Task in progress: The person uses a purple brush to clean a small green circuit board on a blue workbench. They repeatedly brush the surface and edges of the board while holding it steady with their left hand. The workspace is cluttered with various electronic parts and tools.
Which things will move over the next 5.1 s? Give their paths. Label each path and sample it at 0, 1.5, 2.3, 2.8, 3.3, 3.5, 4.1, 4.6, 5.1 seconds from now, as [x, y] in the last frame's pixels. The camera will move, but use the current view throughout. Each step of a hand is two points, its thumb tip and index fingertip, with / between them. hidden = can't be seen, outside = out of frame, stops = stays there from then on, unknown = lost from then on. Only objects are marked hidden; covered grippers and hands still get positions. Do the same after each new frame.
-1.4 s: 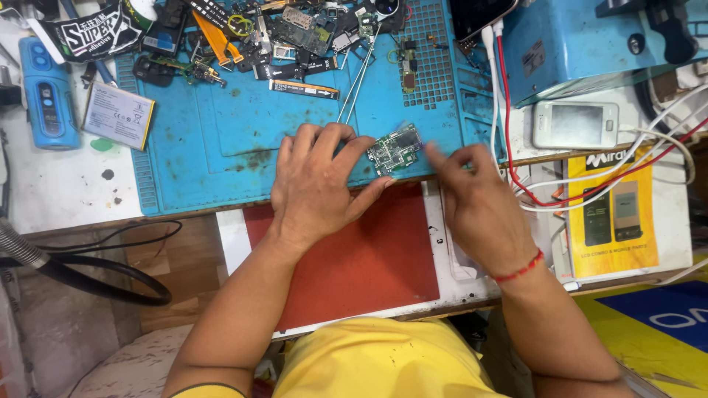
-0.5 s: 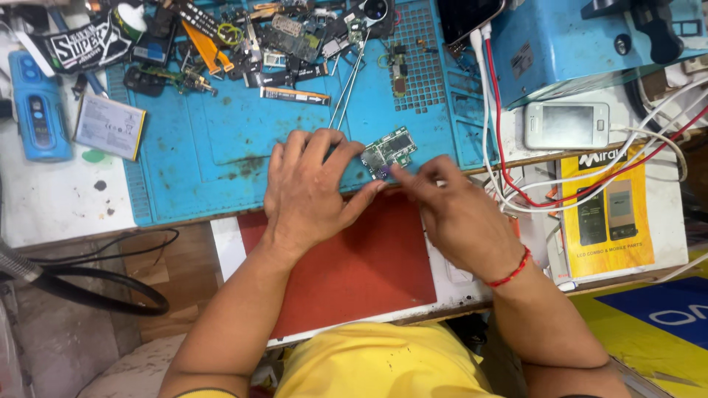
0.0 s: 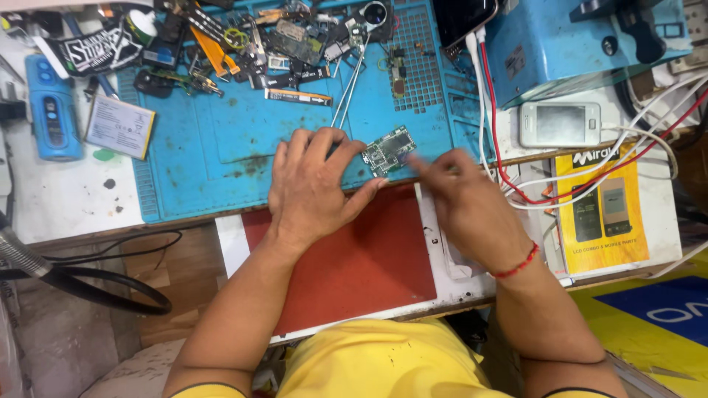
purple and blue brush: [407, 158] [419, 124] [405, 161] [415, 159] [427, 157] [412, 167] [428, 144] [431, 140] [423, 153]
right hand: [436, 190]/[409, 157] [462, 158]/[430, 123] [444, 198]/[411, 161] [449, 195]/[418, 157] [457, 194]/[433, 158] [458, 208]/[425, 171] [460, 188]/[438, 145] [461, 181]/[438, 141] [446, 183]/[428, 149]

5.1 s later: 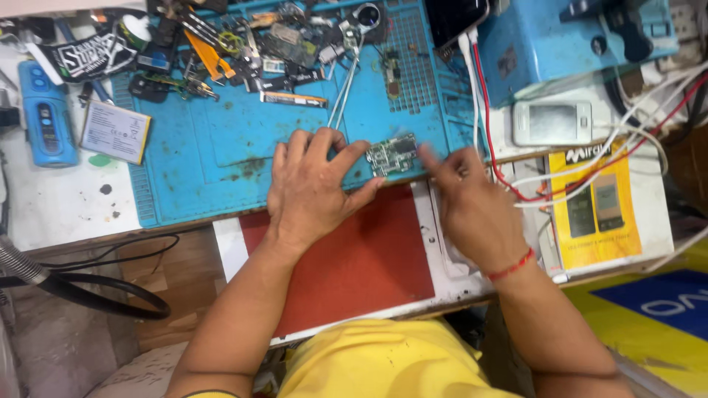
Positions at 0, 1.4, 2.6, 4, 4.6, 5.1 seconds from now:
purple and blue brush: [416, 151] [423, 148] [362, 167] [367, 165] [378, 162] [377, 182]
left hand: [377, 184]/[365, 149] [376, 184]/[365, 151] [336, 201]/[351, 170] [353, 200]/[362, 169] [351, 204]/[363, 163] [361, 213]/[363, 185]
right hand: [440, 181]/[420, 147] [442, 184]/[427, 144] [400, 170]/[412, 134] [412, 158]/[413, 128] stops

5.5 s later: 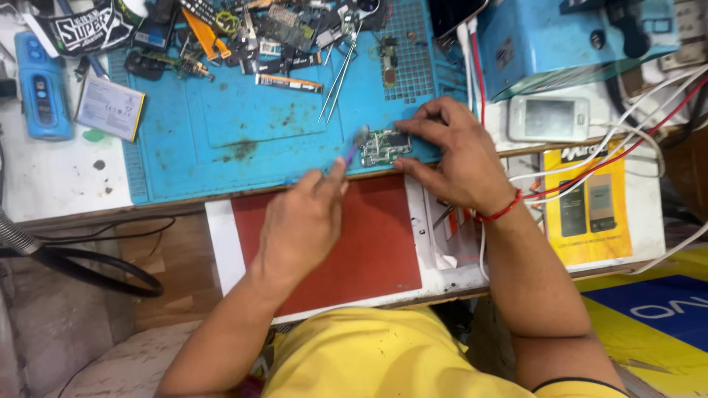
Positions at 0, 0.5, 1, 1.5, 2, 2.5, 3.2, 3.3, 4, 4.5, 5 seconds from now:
purple and blue brush: [350, 154] [354, 162] [362, 164] [370, 174] [354, 161] [353, 156] [357, 160] [361, 161] [356, 157] [372, 146] [384, 158]
left hand: [341, 189]/[342, 161] [346, 197]/[347, 168] [348, 202]/[357, 170] [356, 208]/[360, 180] [337, 198]/[345, 168] [339, 191]/[345, 165] [339, 193]/[347, 167] [345, 198]/[353, 168] [339, 194]/[346, 161] [348, 187]/[359, 147] [355, 201]/[371, 160]
right hand: [398, 162]/[399, 125] [396, 166]/[394, 129] [394, 156]/[399, 119] [394, 162]/[392, 124] [397, 158]/[397, 120] [403, 158]/[400, 120] [402, 159]/[398, 120] [402, 156]/[399, 120] [399, 158]/[398, 122] [404, 147]/[404, 121] [408, 147]/[402, 120]

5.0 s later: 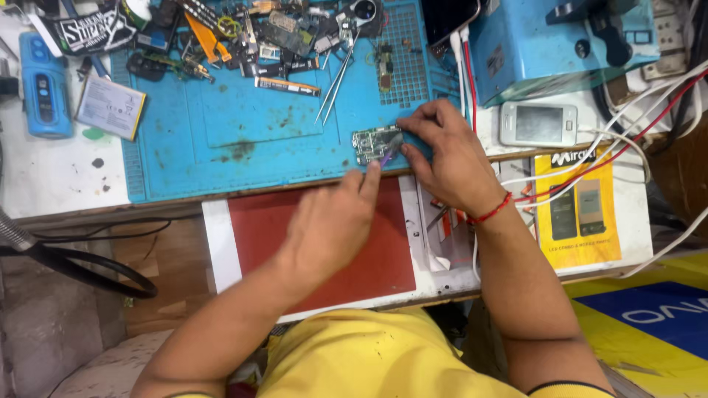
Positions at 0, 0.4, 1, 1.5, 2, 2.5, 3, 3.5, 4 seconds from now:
purple and blue brush: [383, 160] [383, 150] [366, 175] [368, 173] [352, 166] [368, 169] [367, 166] [357, 165] [369, 165]
left hand: [353, 203]/[369, 162] [364, 180]/[371, 153] [353, 208]/[356, 179] [354, 206]/[357, 179] [340, 202]/[340, 174] [359, 203]/[359, 176] [346, 208]/[353, 173] [346, 201]/[347, 173] [340, 205]/[355, 169]
right hand: [406, 150]/[400, 123] [410, 154]/[402, 121] [393, 160]/[387, 127] [394, 158]/[395, 124] [396, 160]/[394, 125] [391, 158]/[391, 124] [388, 156]/[394, 120] [392, 157]/[394, 123] [397, 156]/[394, 121]

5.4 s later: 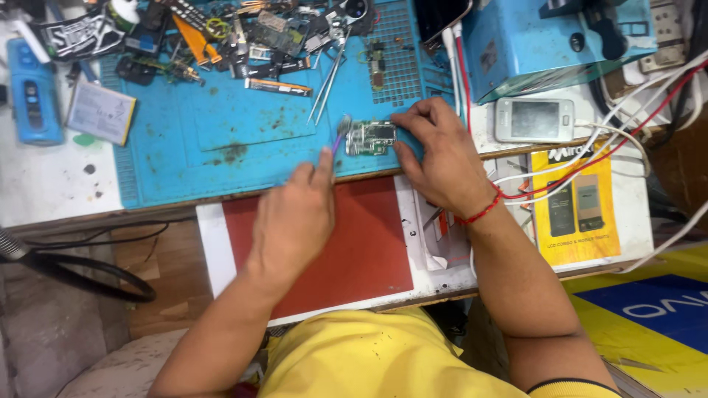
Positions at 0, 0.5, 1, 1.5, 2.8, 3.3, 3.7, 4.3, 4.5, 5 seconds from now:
purple and blue brush: [335, 144] [347, 160] [343, 147] [354, 158] [360, 158] [363, 166] [345, 148] [356, 156] [352, 151] [350, 146]
left hand: [326, 182]/[325, 152] [339, 196]/[341, 163] [331, 182]/[331, 155] [330, 196]/[340, 162] [338, 197]/[349, 165] [347, 197]/[351, 170] [334, 181]/[334, 152] [345, 193]/[344, 164] [342, 182]/[343, 157] [340, 179]/[339, 152]

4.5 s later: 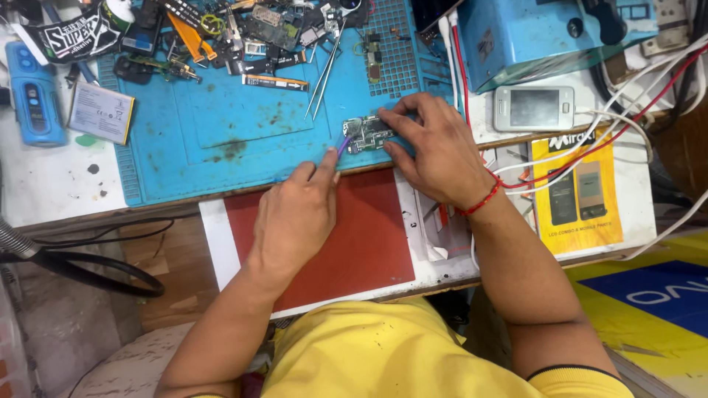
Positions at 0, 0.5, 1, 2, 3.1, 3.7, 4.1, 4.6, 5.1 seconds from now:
purple and blue brush: [343, 146] [340, 141] [348, 137] [350, 135] [345, 153] [339, 151] [351, 158] stops
left hand: [334, 178]/[334, 152] [331, 174]/[330, 147] [335, 171]/[337, 143] [333, 168]/[338, 139] [334, 187]/[334, 158] [324, 186]/[332, 157] [340, 193]/[340, 165] [340, 196]/[340, 168] [346, 194]/[344, 165]

